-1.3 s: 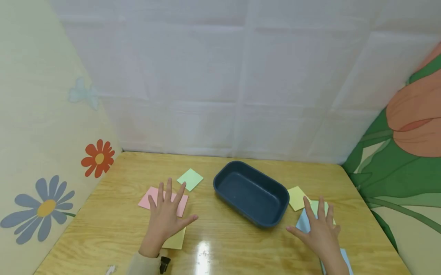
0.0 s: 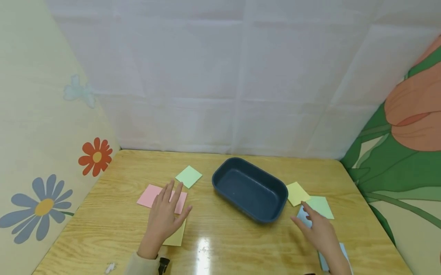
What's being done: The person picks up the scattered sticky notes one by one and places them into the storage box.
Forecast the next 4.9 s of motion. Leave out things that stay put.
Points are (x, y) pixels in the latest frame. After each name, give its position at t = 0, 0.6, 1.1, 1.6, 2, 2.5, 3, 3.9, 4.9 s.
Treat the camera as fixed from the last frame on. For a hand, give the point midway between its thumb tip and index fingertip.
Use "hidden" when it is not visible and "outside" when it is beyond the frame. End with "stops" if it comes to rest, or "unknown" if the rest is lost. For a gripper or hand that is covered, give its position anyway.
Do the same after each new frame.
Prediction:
left hand: (187, 196) (184, 197) (185, 198) (190, 198) (197, 188) (202, 182) (206, 174) (219, 168) (221, 170)
right hand: (301, 210) (291, 203) (285, 198) (282, 200) stops

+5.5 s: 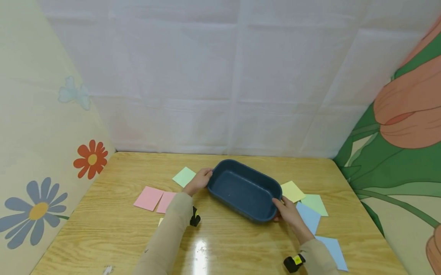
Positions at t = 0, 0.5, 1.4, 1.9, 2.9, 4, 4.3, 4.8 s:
dark blue storage box: (245, 191) (243, 192) (240, 193) (238, 195) (237, 196) stops
left hand: (216, 172) (213, 173) (210, 178) (208, 180) (206, 184) (204, 188) stops

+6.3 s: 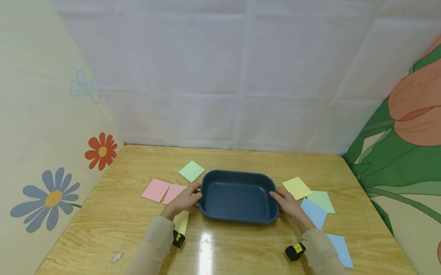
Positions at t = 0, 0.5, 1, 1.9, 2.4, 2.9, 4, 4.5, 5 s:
left hand: (205, 192) (204, 191) (204, 192) (203, 192) (195, 193) (196, 186) (206, 195) stops
right hand: (273, 192) (272, 192) (273, 192) (278, 193) (286, 197) (291, 200) (295, 199) (296, 199) (306, 196)

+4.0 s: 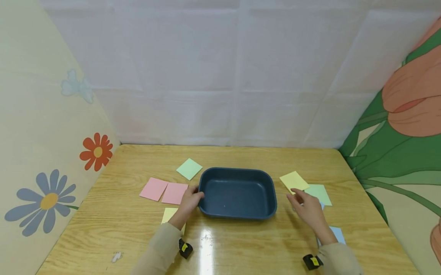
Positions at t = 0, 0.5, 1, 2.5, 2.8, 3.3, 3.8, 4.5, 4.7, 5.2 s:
right hand: (292, 194) (294, 194) (303, 190) (312, 183) (311, 183) (307, 187) (308, 188) (311, 186) (312, 185) (311, 181)

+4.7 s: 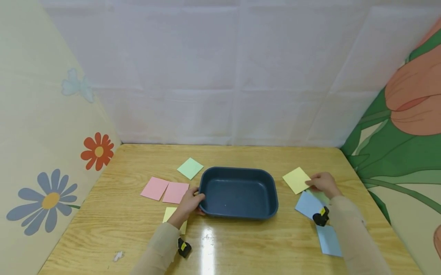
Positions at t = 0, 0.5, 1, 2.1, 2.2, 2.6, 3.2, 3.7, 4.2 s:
yellow sticky note pad: (297, 180) (299, 180) (301, 178) (295, 174) (295, 173) (291, 171) (284, 172) (275, 174) (265, 177)
right hand: (313, 184) (313, 181) (316, 179) (313, 174) (311, 173) (308, 171) (301, 171) (290, 172) (280, 175)

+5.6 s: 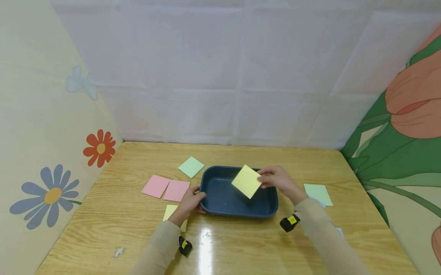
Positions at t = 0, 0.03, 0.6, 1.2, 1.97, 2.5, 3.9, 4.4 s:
yellow sticky note pad: (247, 181) (247, 182) (236, 186) (227, 193) (219, 197) stops
right hand: (260, 178) (259, 178) (247, 181) (237, 187) (229, 192) (232, 185) (249, 180) (257, 179)

